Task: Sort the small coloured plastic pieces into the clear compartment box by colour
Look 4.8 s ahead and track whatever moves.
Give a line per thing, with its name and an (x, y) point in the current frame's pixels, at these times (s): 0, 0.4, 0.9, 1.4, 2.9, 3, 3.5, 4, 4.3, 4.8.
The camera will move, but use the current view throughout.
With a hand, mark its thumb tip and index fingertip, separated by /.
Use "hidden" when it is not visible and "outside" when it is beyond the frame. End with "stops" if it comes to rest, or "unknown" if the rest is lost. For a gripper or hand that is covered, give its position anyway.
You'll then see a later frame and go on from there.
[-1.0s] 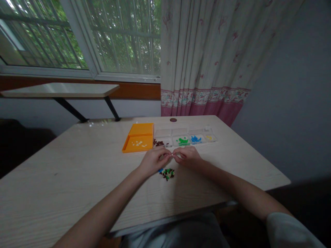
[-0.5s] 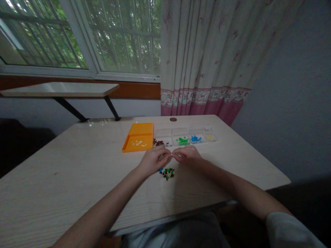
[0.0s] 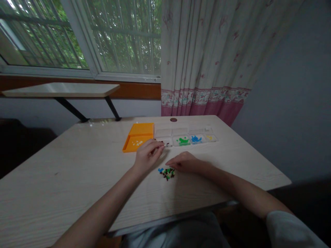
small cream plastic piece: hidden hidden hidden hidden (171, 155) (171, 154) (162, 143) (149, 136) hidden hidden
left hand: (162, 148)/(164, 146) (160, 145)/(160, 144) (138, 141)/(136, 142) (142, 141)/(142, 141) (172, 157)/(171, 157) (171, 156)/(170, 156) (161, 145)/(161, 144) (148, 138)/(148, 137) (135, 142)/(134, 142) (137, 139)/(136, 138)
right hand: (173, 165)/(167, 165) (173, 165)/(170, 166) (174, 165)/(174, 164) (175, 164)/(174, 163) (174, 156)/(173, 156) (175, 155)/(173, 154) (178, 170)/(174, 168) (178, 170)/(175, 170) (178, 170)/(175, 169) (175, 164)/(174, 164)

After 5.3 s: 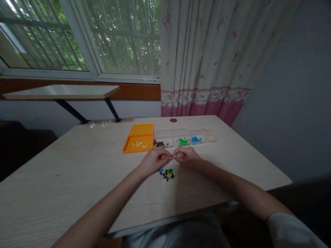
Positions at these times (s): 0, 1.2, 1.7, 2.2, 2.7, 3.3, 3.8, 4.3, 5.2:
small brown plastic piece: (172, 156) (163, 145) (160, 144) hidden hidden hidden hidden hidden hidden
small green plastic piece: hidden hidden hidden (171, 162) (172, 157) (172, 156) (180, 146) (183, 142) hidden
left hand: (170, 157)/(172, 158) (161, 146)/(162, 145) (160, 145)/(160, 144) (164, 151)/(164, 152) (170, 159)/(171, 159) (170, 158)/(171, 159) (165, 169)/(158, 171) (160, 170)/(160, 172) (170, 154)/(168, 159)
right hand: (175, 157)/(174, 156) (178, 167)/(171, 169) (176, 167)/(173, 166) (175, 162)/(172, 161) (176, 158)/(174, 158) (175, 158)/(174, 157) (181, 148)/(180, 147) (184, 144)/(183, 142) (173, 157)/(171, 155)

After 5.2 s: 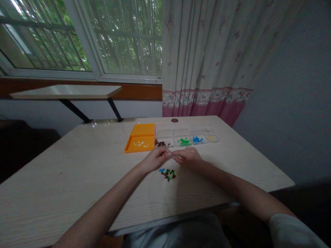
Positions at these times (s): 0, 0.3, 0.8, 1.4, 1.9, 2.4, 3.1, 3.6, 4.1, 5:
small blue plastic piece: (171, 154) (172, 155) (179, 149) (183, 145) (198, 136) hidden hidden hidden hidden hidden
small blue plastic piece: hidden hidden hidden hidden hidden (163, 167) (173, 157) (178, 151) (190, 139) hidden
left hand: (171, 154)/(169, 159) (172, 155)/(170, 160) (161, 168)/(158, 169) (158, 171)/(158, 170) (157, 167)/(159, 168) (158, 167)/(161, 167) (171, 159)/(171, 160) (163, 170)/(162, 170) (161, 175)/(162, 174) (163, 175)/(164, 175)
right hand: (174, 157)/(172, 154) (175, 156)/(173, 156) (180, 151)/(180, 151) (186, 146)/(185, 146) (200, 136)/(199, 136) (184, 150)/(181, 150) (175, 160)/(173, 158) (180, 152)/(179, 151) (190, 141)/(189, 139) (188, 145)/(186, 145)

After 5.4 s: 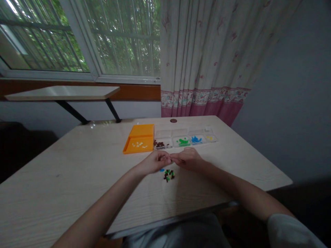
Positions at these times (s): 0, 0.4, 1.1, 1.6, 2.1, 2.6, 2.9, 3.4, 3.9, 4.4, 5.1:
small brown plastic piece: (171, 159) (172, 157) (168, 149) (165, 145) (163, 144) (163, 144) hidden hidden hidden hidden hidden
small brown plastic piece: hidden hidden hidden hidden hidden hidden (174, 162) (175, 163) (174, 162) (173, 156) (167, 149)
left hand: (173, 161)/(170, 164) (173, 158)/(171, 160) (168, 151)/(167, 150) (163, 146)/(163, 146) (161, 146)/(161, 145) (161, 145)/(161, 144) (158, 144)/(158, 145) (161, 149)/(163, 148) (168, 158)/(169, 158) (172, 158)/(172, 157) (166, 152)/(166, 150)
right hand: (175, 159)/(171, 157) (176, 158)/(171, 156) (172, 162)/(173, 156) (163, 179)/(166, 166) (176, 166)/(172, 165) (175, 167)/(173, 166) (176, 162)/(174, 163) (178, 159)/(176, 160) (178, 161)/(176, 161) (175, 157)/(173, 156) (174, 160)/(174, 159)

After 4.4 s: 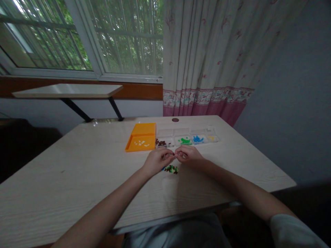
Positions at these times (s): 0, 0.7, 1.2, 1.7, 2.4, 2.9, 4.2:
small brown plastic piece: (175, 155) (169, 148) (168, 145) hidden hidden hidden hidden
small green plastic piece: hidden hidden hidden (174, 162) (173, 157) (171, 156) (182, 144)
left hand: (174, 157)/(173, 156) (168, 150)/(168, 149) (167, 148)/(168, 146) (159, 142)/(158, 139) (171, 159)/(172, 157) (169, 158)/(171, 156) (166, 170)/(169, 171)
right hand: (177, 156)/(175, 155) (176, 159)/(175, 158) (173, 166)/(173, 164) (176, 162)/(175, 161) (174, 158)/(174, 160) (175, 160)/(174, 156) (183, 146)/(182, 144)

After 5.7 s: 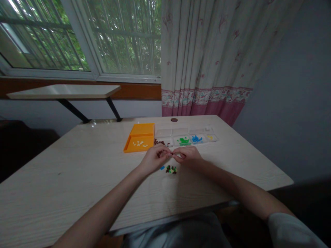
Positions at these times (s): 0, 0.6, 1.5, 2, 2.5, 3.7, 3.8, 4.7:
small brown plastic piece: (172, 153) (172, 155) (163, 144) hidden hidden hidden hidden hidden
small cream plastic piece: hidden hidden hidden hidden (177, 168) (173, 157) (173, 157) (166, 147)
left hand: (170, 154)/(170, 154) (169, 157)/(171, 156) (160, 147)/(161, 145) (155, 141)/(155, 141) (159, 146)/(160, 145) (172, 159)/(173, 158) (172, 159)/(173, 158) (164, 150)/(164, 147)
right hand: (174, 156)/(173, 154) (175, 157)/(174, 156) (179, 171)/(176, 170) (181, 169)/(179, 169) (182, 169)/(178, 169) (175, 158)/(174, 157) (175, 159)/(174, 157) (174, 167)/(173, 163)

